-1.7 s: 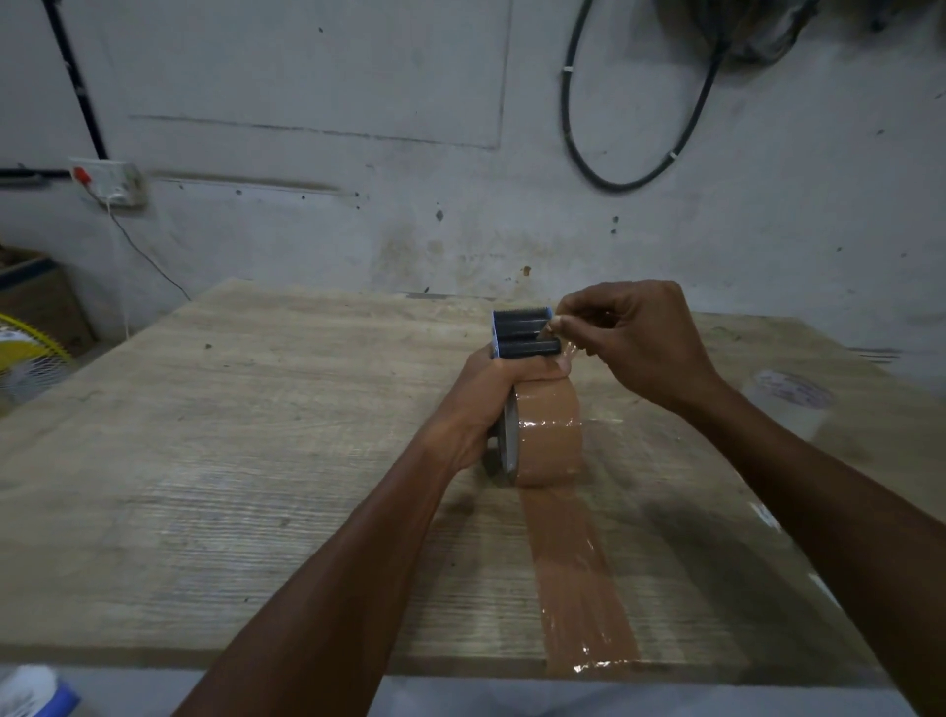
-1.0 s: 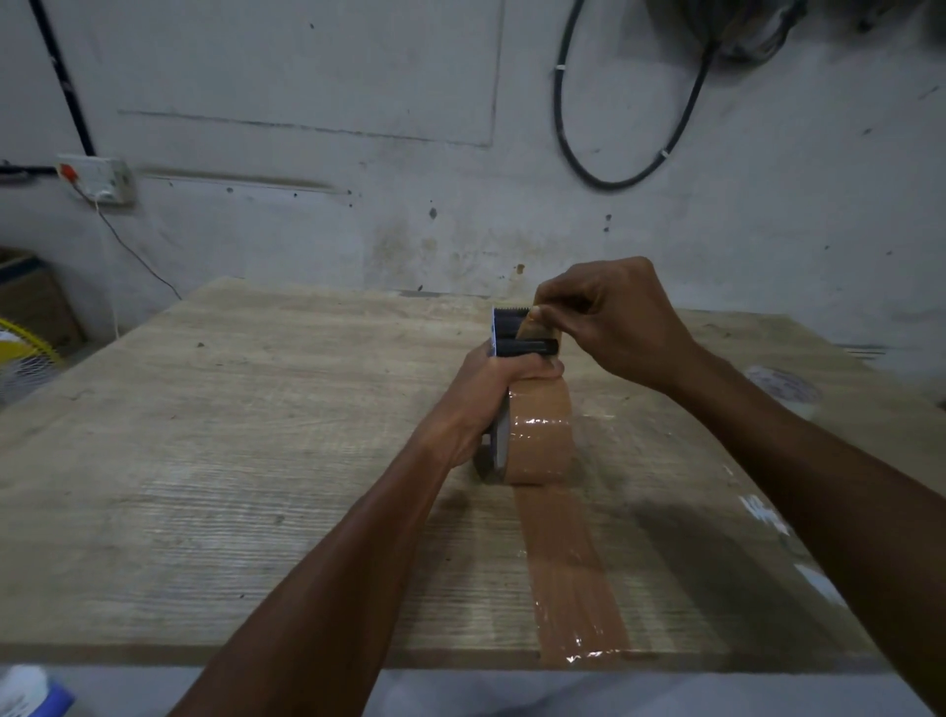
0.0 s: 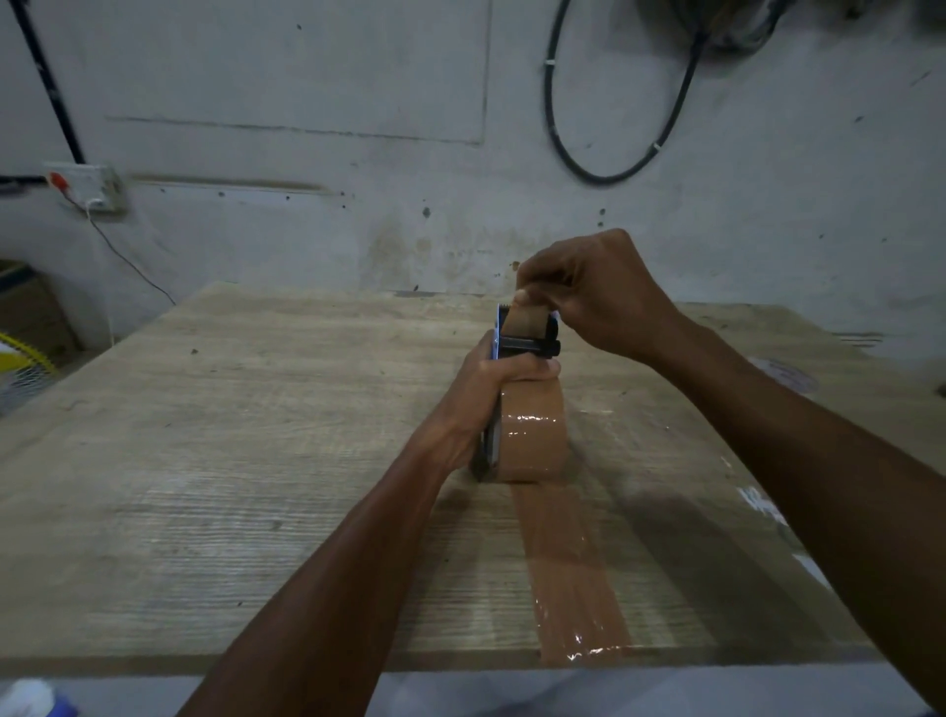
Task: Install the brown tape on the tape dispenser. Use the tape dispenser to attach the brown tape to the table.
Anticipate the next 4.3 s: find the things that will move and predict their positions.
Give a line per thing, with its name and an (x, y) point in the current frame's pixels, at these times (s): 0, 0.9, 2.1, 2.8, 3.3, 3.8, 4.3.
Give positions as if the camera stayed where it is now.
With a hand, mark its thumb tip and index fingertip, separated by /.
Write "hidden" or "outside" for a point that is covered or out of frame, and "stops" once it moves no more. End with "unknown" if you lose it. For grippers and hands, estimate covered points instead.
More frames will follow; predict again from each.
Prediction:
blue tape dispenser with brown tape roll: (523, 398) (504, 387) (537, 375) (557, 387) (563, 387) (575, 396) (588, 477)
left hand: (553, 370)/(543, 344) (526, 351)/(523, 367) (536, 361)/(495, 349) (534, 300)/(549, 315) (589, 307)/(584, 310) (554, 296)/(582, 302) (545, 352)/(566, 366)
right hand: (522, 291)/(516, 287) (534, 258)/(539, 264) (522, 420)/(552, 374) (544, 412)/(555, 384) (547, 406)/(554, 383) (585, 363)/(600, 433) (588, 426)/(592, 498)

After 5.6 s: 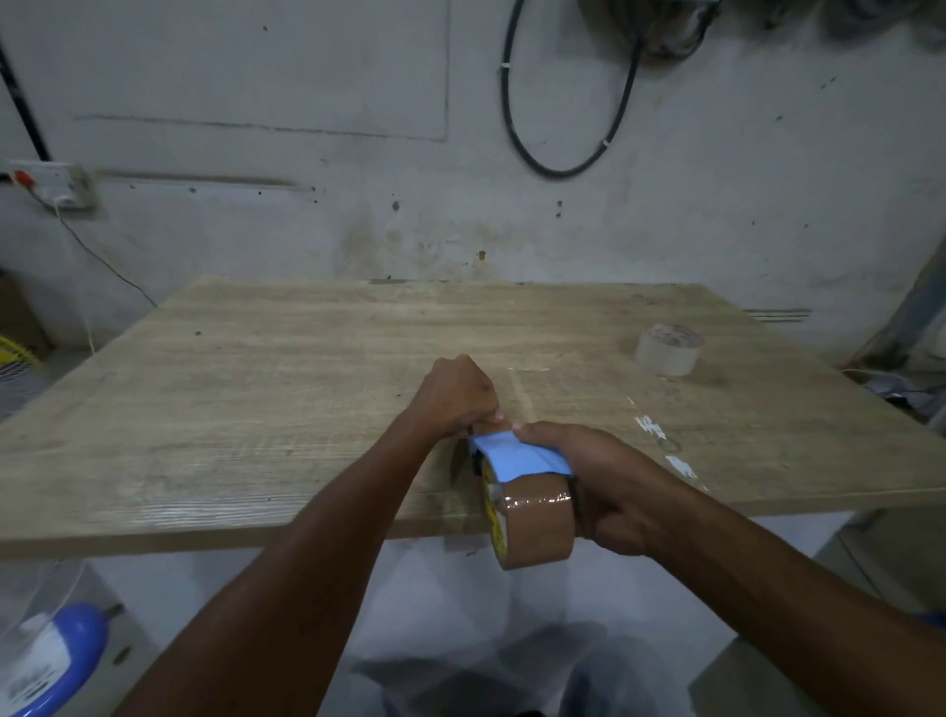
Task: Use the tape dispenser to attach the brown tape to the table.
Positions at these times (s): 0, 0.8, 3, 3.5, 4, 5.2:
blue tape dispenser with brown tape roll: (525, 491) (523, 491) hidden (531, 534) (539, 553) (546, 612)
left hand: (496, 411)/(493, 411) (487, 410)/(477, 415) (543, 412)/(551, 378) (555, 424)/(553, 392) (556, 421)/(554, 392) (567, 449)/(546, 401)

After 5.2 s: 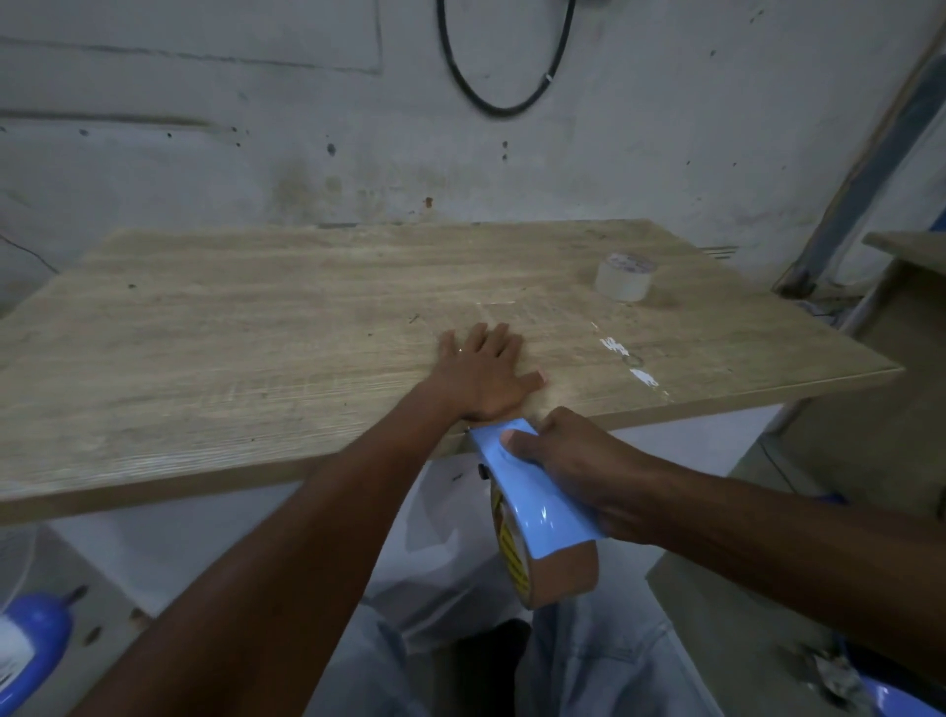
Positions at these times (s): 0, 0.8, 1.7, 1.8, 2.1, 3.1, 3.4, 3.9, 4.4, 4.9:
blue tape dispenser with brown tape roll: (538, 510) (534, 520) (534, 526) (536, 538) (531, 576) (548, 536) (549, 540) (551, 541) (572, 515) (551, 311)
left hand: (541, 371)/(517, 331) (545, 375)/(518, 335) (546, 378)/(518, 336) (546, 378)/(518, 336) (546, 378)/(516, 336) (560, 388)/(499, 330) (554, 385)/(496, 335) (555, 390)/(493, 336) (505, 346)/(453, 320) (434, 334)/(410, 312)
right hand: (502, 433)/(504, 446) (511, 445)/(499, 457) (511, 432)/(503, 454) (501, 464)/(493, 484) (495, 491)/(497, 515) (524, 465)/(508, 477) (525, 470)/(509, 482) (521, 462)/(509, 472) (543, 456)/(538, 464) (541, 303)/(531, 259)

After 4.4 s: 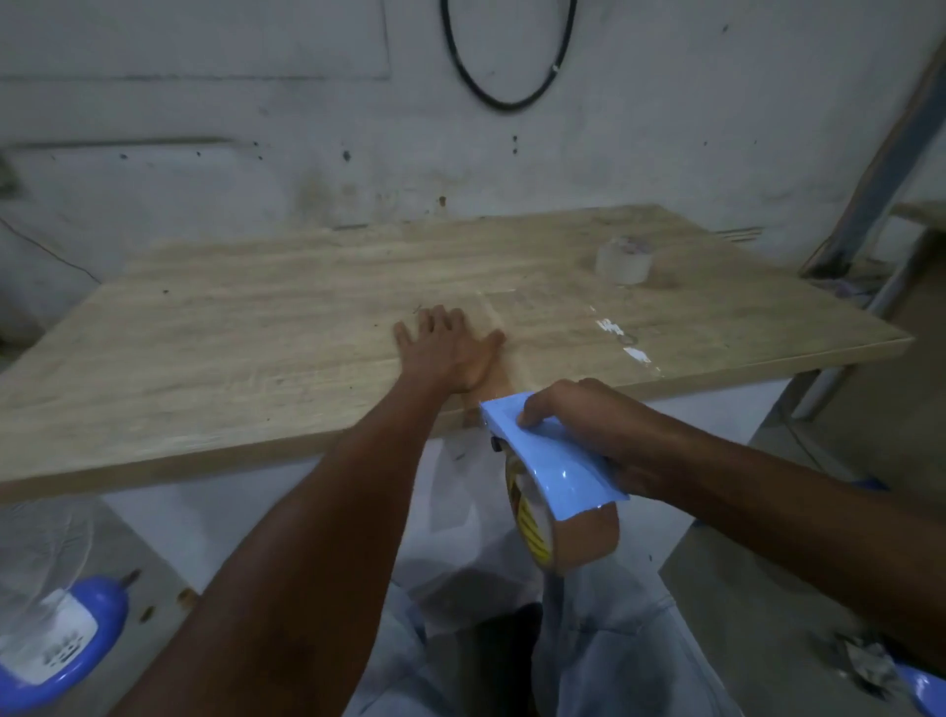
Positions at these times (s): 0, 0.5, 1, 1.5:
blue tape dispenser with brown tape roll: (553, 478) (534, 292) (521, 276) (513, 275)
left hand: (501, 330)/(454, 309) (435, 322)/(414, 303) (428, 309)/(404, 289) (429, 311)/(398, 295)
right hand: (523, 424)/(522, 433) (524, 285)/(514, 244) (506, 294)/(498, 288) (507, 295)/(513, 291)

